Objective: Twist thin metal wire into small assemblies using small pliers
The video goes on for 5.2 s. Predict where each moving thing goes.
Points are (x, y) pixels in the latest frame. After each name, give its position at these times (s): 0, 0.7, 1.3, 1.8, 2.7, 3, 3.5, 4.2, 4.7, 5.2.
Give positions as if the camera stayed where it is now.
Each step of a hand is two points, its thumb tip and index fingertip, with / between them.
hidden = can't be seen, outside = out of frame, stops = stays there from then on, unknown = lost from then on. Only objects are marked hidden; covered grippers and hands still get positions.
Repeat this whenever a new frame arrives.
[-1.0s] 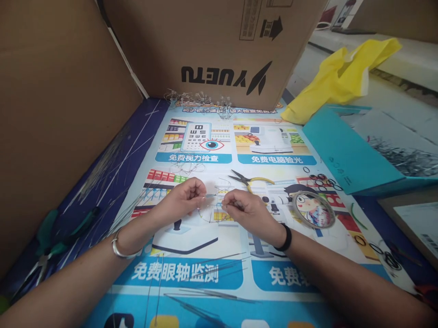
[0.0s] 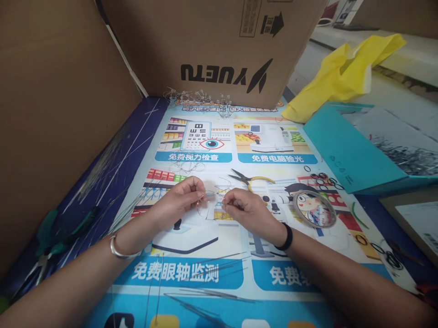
looped thin wire assembly: (213, 201) (216, 203) (215, 211) (218, 207) (214, 214) (214, 216) (215, 206) (213, 201) (207, 206) (212, 212)
piece of clear tape: (209, 193) (213, 195) (214, 204) (213, 200) (215, 198) (215, 202) (210, 196) (207, 193) (207, 197) (207, 200)
left hand: (206, 192)/(203, 192) (208, 203)/(209, 204) (213, 206)/(214, 206) (212, 206)/(209, 205) (213, 204)/(214, 201) (210, 206)/(209, 206) (209, 198)/(203, 201) (204, 192)/(200, 197) (204, 194)/(199, 199) (199, 198)/(195, 198)
right hand: (227, 207)/(225, 208) (224, 204)/(226, 203) (221, 207)/(220, 212) (224, 200)/(225, 184) (222, 204)/(224, 205) (222, 205)/(224, 207) (227, 200)/(228, 194) (234, 192)/(237, 188) (216, 218)/(215, 197) (227, 212)/(225, 195)

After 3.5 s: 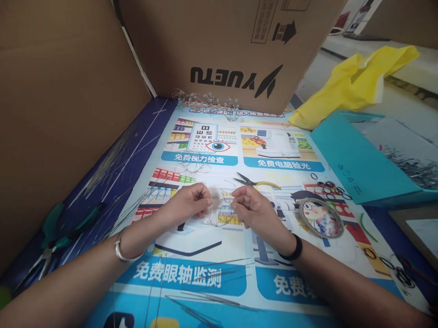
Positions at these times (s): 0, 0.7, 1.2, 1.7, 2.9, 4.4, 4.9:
looped thin wire assembly: (220, 209) (219, 204) (212, 208) (216, 215) (208, 219) (210, 220) (209, 236)
left hand: (215, 201)/(208, 203) (209, 194)/(205, 199) (210, 196)/(205, 201) (204, 200)/(200, 199) (211, 193)/(209, 194) (192, 211)/(196, 213) (197, 213)/(196, 215)
right hand: (232, 204)/(234, 198) (241, 195)/(244, 192) (222, 221)/(221, 200) (232, 215)/(230, 198) (220, 224)/(213, 221) (230, 207)/(219, 201) (232, 213)/(221, 207)

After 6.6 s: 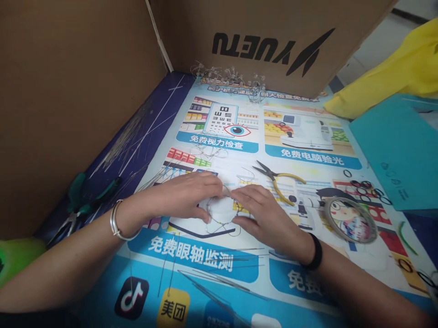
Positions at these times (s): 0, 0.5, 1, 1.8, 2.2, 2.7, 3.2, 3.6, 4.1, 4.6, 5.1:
looped thin wire assembly: (222, 214) (225, 212) (231, 209) (235, 207) (240, 208) (209, 252) stops
left hand: (210, 222)/(224, 202) (208, 213)/(225, 199) (213, 199)/(205, 195) (215, 199)/(211, 197) (227, 223)/(235, 197) (230, 222)/(243, 201) (231, 219)/(244, 200) (220, 183)/(233, 167) (234, 238)/(236, 186) (229, 230)/(237, 181) (235, 220)/(248, 201)
right hand: (234, 219)/(228, 196) (236, 215)/(232, 192) (249, 200)/(242, 194) (249, 199)/(244, 197) (243, 207)/(237, 200) (242, 208)/(239, 207) (241, 210)/(240, 212) (255, 200)/(246, 195) (235, 218)/(229, 196) (246, 211)/(236, 191) (254, 207)/(245, 216)

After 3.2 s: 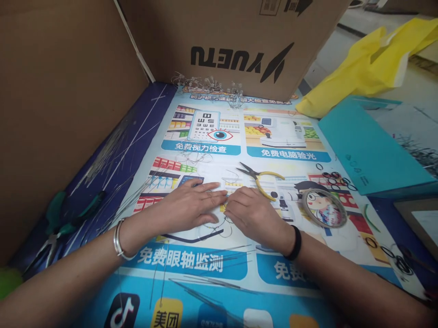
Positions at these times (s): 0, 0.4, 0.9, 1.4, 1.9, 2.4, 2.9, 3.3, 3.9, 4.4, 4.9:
bent thin wire piece: (193, 158) (193, 158) (193, 158) (193, 158) hidden hidden hidden hidden hidden hidden (201, 161)
left hand: (218, 221)/(230, 200) (203, 187)/(214, 171) (222, 238)/(222, 189) (216, 231)/(221, 183) (222, 221)/(233, 201) (228, 233)/(233, 203) (228, 231)/(233, 203) (230, 233)/(234, 202) (159, 203)/(175, 180) (153, 181)/(165, 175) (163, 176)/(171, 180)
right hand: (227, 211)/(227, 213) (237, 200)/(229, 196) (222, 220)/(216, 199) (231, 211)/(220, 193) (239, 206)/(232, 216) (238, 209)/(233, 221) (239, 208)/(236, 221) (239, 209)/(235, 219) (211, 225)/(202, 202) (202, 233)/(194, 203) (214, 162)/(213, 164)

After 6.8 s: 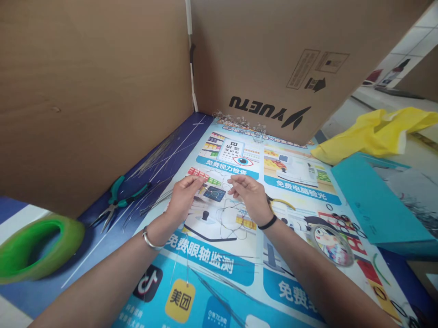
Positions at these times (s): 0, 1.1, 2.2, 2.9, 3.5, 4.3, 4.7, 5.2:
bent thin wire piece: (218, 184) (208, 185) (190, 169) (205, 185) (197, 182) (203, 183) (214, 185) (221, 187)
piece of clear tape: hidden (210, 202) (204, 206) (207, 207) (197, 212) (204, 208) (209, 207) (216, 206)
left hand: (204, 179)/(205, 186) (201, 178)/(199, 188) (190, 172)/(192, 182) (203, 178)/(203, 188) (197, 175)/(196, 184) (200, 176)/(199, 185) (205, 179)/(204, 188) (211, 184)/(209, 192)
right hand: (234, 183)/(232, 179) (221, 195)/(223, 196) (219, 200)/(222, 202) (214, 200)/(213, 202) (211, 213)/(201, 213) (220, 213)/(217, 206) (239, 204)/(233, 199) (231, 200)/(228, 186)

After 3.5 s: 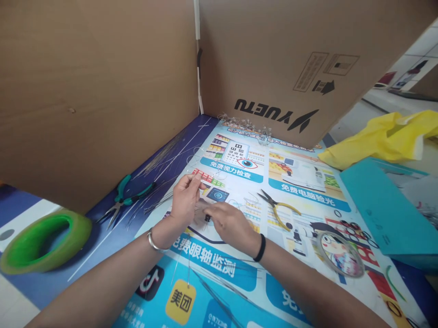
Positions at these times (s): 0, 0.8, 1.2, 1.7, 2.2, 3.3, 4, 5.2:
bent thin wire piece: (201, 182) (207, 184) (218, 187) (225, 189) (230, 191) (233, 197) (231, 200) (221, 198)
piece of clear tape: (201, 213) (208, 209) (212, 208) (219, 207) (221, 209) (224, 208) (221, 206) (215, 210)
left hand: (201, 176)/(200, 184) (204, 177)/(203, 186) (209, 180)/(208, 189) (215, 185)/(212, 193) (216, 187)/(215, 194) (223, 193)/(219, 189) (213, 183)/(217, 189) (210, 181)/(210, 184)
right hand: (214, 215)/(204, 213) (223, 214)/(220, 208) (243, 206)/(236, 201) (234, 202)/(232, 188) (237, 196)/(236, 194) (239, 195)/(238, 193) (238, 197)/(237, 195) (232, 206)/(231, 203)

